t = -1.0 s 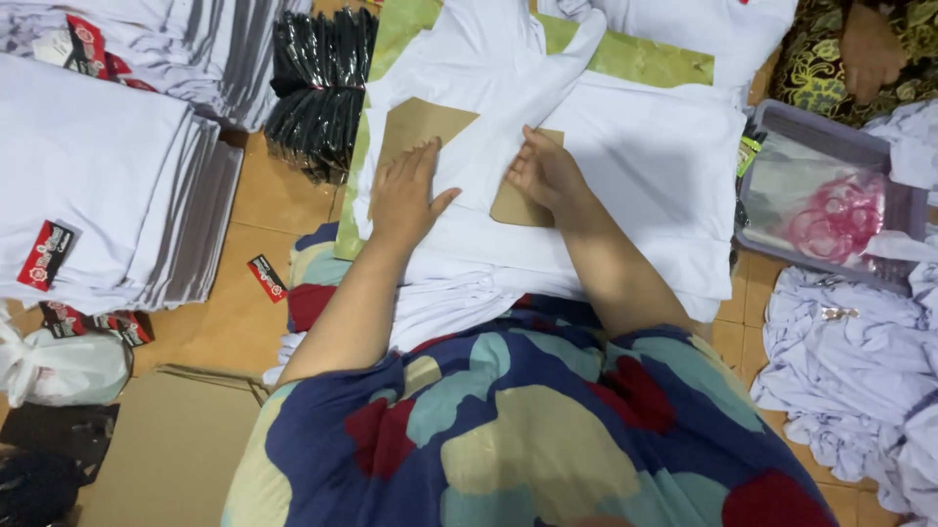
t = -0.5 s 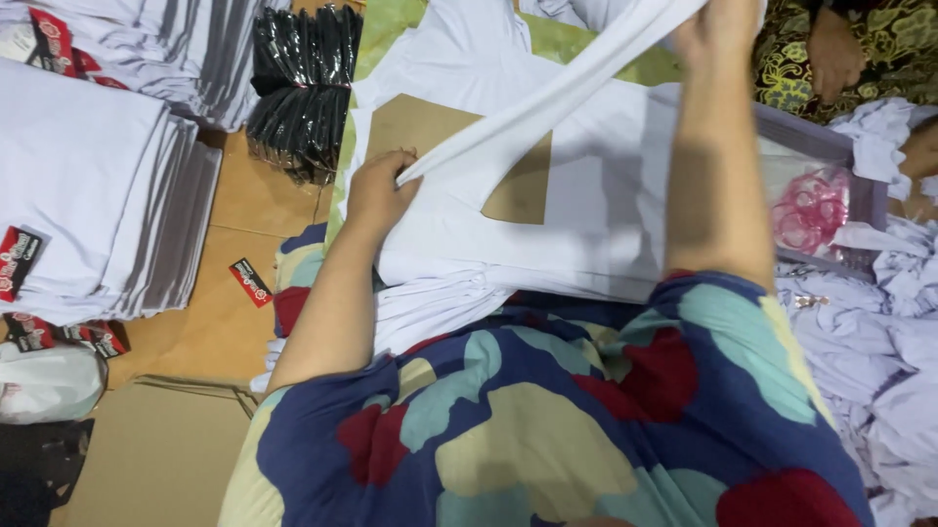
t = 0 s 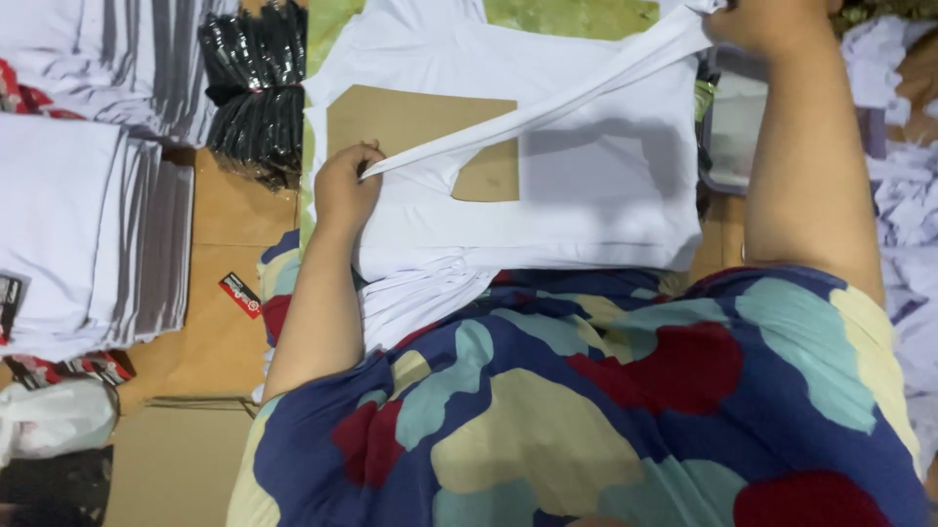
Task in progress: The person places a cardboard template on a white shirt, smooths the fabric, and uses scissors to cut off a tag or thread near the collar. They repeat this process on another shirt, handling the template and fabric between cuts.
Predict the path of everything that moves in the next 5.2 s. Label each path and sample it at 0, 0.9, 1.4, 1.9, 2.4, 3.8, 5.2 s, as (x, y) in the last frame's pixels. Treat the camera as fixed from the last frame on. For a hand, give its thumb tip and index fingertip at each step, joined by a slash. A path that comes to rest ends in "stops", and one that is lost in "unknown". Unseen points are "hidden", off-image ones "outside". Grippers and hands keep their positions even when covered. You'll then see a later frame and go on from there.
white long-sleeved shirt: (528, 146) (549, 140) (548, 139) (540, 137) (539, 146) (563, 140) (507, 139)
left hand: (376, 169)/(384, 161) (390, 186)/(395, 166) (493, 164)/(508, 136) (500, 184)/(495, 128) (506, 193)/(495, 131) (507, 192)/(496, 130) (354, 13)/(341, 16)

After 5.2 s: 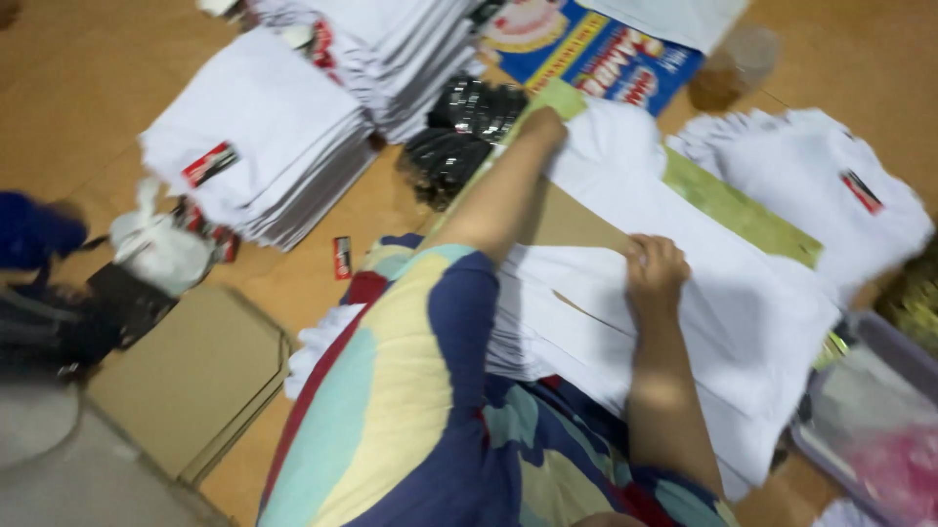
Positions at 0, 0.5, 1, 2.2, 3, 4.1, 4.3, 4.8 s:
white long-sleeved shirt: (623, 278) (625, 270) (618, 281) (656, 302) (645, 292) (633, 282) (655, 310) (659, 312)
left hand: (564, 127)/(551, 123) (601, 116)/(594, 114) (522, 225)/(524, 217) (523, 224)/(497, 232) (531, 225)/(504, 234) (514, 235)/(529, 233) (509, 243)/(525, 246) (543, 241)/(550, 236)
right hand: (627, 245)/(634, 238) (634, 253)/(643, 239) (639, 266)/(635, 246) (849, 414)/(859, 396) (719, 296)/(749, 289) (834, 302)/(897, 275) outside (774, 411)/(794, 402)

